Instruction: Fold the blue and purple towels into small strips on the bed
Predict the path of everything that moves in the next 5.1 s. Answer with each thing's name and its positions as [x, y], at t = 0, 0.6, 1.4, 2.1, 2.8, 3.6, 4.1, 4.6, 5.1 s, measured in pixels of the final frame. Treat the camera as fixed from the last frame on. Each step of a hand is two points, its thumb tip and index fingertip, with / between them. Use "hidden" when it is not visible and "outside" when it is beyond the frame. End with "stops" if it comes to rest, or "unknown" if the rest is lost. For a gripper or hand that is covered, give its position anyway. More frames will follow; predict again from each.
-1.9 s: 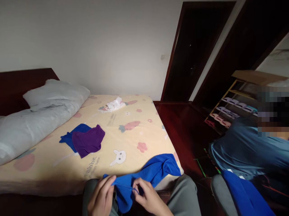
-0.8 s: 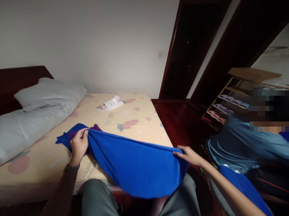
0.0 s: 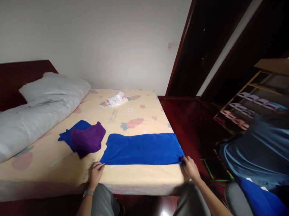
blue towel: [141, 149] [139, 159] [139, 158] [140, 157] [136, 160] [140, 158] [127, 160] [121, 163] [122, 153]
left hand: [103, 164]/[104, 164] [99, 151]/[100, 150] [103, 143]/[101, 140] [101, 162]/[96, 164] [189, 179]/[187, 171] [180, 173]/[180, 172] [108, 169]/[108, 170] [100, 173]/[100, 176] [96, 165]/[94, 166]
right hand: [187, 164]/[182, 161] [184, 154]/[182, 154] [176, 143]/[178, 144] [188, 166]/[188, 169] [176, 139]/[177, 140] [178, 135]/[176, 137] [123, 133]/[122, 134] [112, 139]/[112, 139] [135, 125]/[134, 122]

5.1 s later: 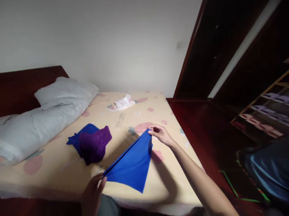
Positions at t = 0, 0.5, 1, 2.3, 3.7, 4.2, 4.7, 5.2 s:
blue towel: [134, 164] [182, 194] [157, 158] [156, 167] [156, 166] stops
left hand: [105, 178]/[103, 178] [122, 165]/[119, 164] [139, 137]/[138, 140] [133, 196]/[138, 186] [135, 185]/[136, 182] [135, 182]/[135, 179] stops
right hand: [148, 132]/[147, 129] [234, 172]/[229, 168] [172, 133]/[172, 134] [187, 204]/[180, 191] [185, 185]/[181, 183] [183, 186]/[180, 183] [183, 180]/[181, 179] [183, 183]/[181, 179]

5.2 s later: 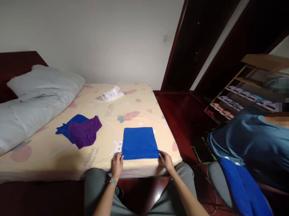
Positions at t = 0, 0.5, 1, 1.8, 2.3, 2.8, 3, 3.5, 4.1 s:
left hand: [123, 156]/[122, 154] [122, 158]/[122, 157] [136, 163]/[138, 154] [131, 164]/[133, 155] [133, 164]/[135, 154] [130, 165]/[131, 155] [124, 161]/[127, 154] [121, 159]/[126, 154] [121, 166]/[125, 161]
right hand: [159, 153]/[158, 151] [160, 155]/[159, 151] [139, 164]/[139, 155] [149, 160]/[151, 151] [149, 161]/[150, 150] [154, 162]/[153, 152] [156, 161]/[154, 151] [158, 157]/[154, 150] [164, 165]/[156, 159]

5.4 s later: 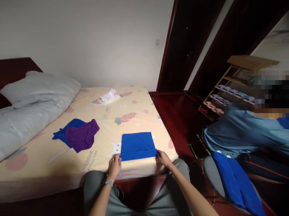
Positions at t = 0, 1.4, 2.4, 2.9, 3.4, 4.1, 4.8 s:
left hand: [120, 159]/[121, 156] [128, 162]/[127, 152] [119, 163]/[123, 158] [121, 163]/[121, 160] [121, 158]/[121, 153] [129, 160]/[132, 152] [122, 153]/[123, 149]
right hand: [157, 153]/[155, 152] [148, 159]/[148, 149] [160, 159]/[155, 155] [159, 157]/[156, 154] [158, 153]/[155, 148] [151, 158]/[148, 148] [158, 149]/[156, 146]

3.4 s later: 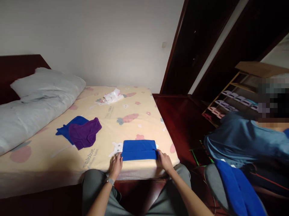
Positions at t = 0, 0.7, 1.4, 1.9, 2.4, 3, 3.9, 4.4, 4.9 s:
left hand: [122, 157]/[122, 152] [130, 160]/[133, 152] [123, 152]/[124, 148] [123, 153]/[123, 147] [123, 156]/[125, 149] [124, 145]/[125, 144] [126, 152]/[127, 146] [125, 152]/[127, 147] [125, 155]/[128, 150]
right hand: [159, 155]/[157, 150] [152, 159]/[149, 149] [159, 151]/[157, 148] [158, 151]/[157, 148] [157, 155]/[155, 149] [157, 146]/[156, 145] [157, 147]/[155, 144] [156, 152]/[155, 146] [159, 154]/[156, 148]

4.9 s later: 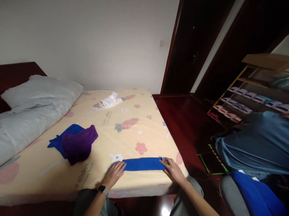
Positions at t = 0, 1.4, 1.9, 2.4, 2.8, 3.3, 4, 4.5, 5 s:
blue towel: [144, 164] [154, 129] stops
purple towel: [79, 145] [79, 143] [116, 175] [129, 192] outside outside [140, 192] outside [131, 155]
left hand: [123, 171]/[127, 164] [86, 149]/[82, 147] [125, 180]/[126, 178] [138, 197]/[139, 190] [135, 213]/[135, 215] outside [83, 184]/[84, 184] [73, 201]/[77, 190] [71, 132]/[77, 126]

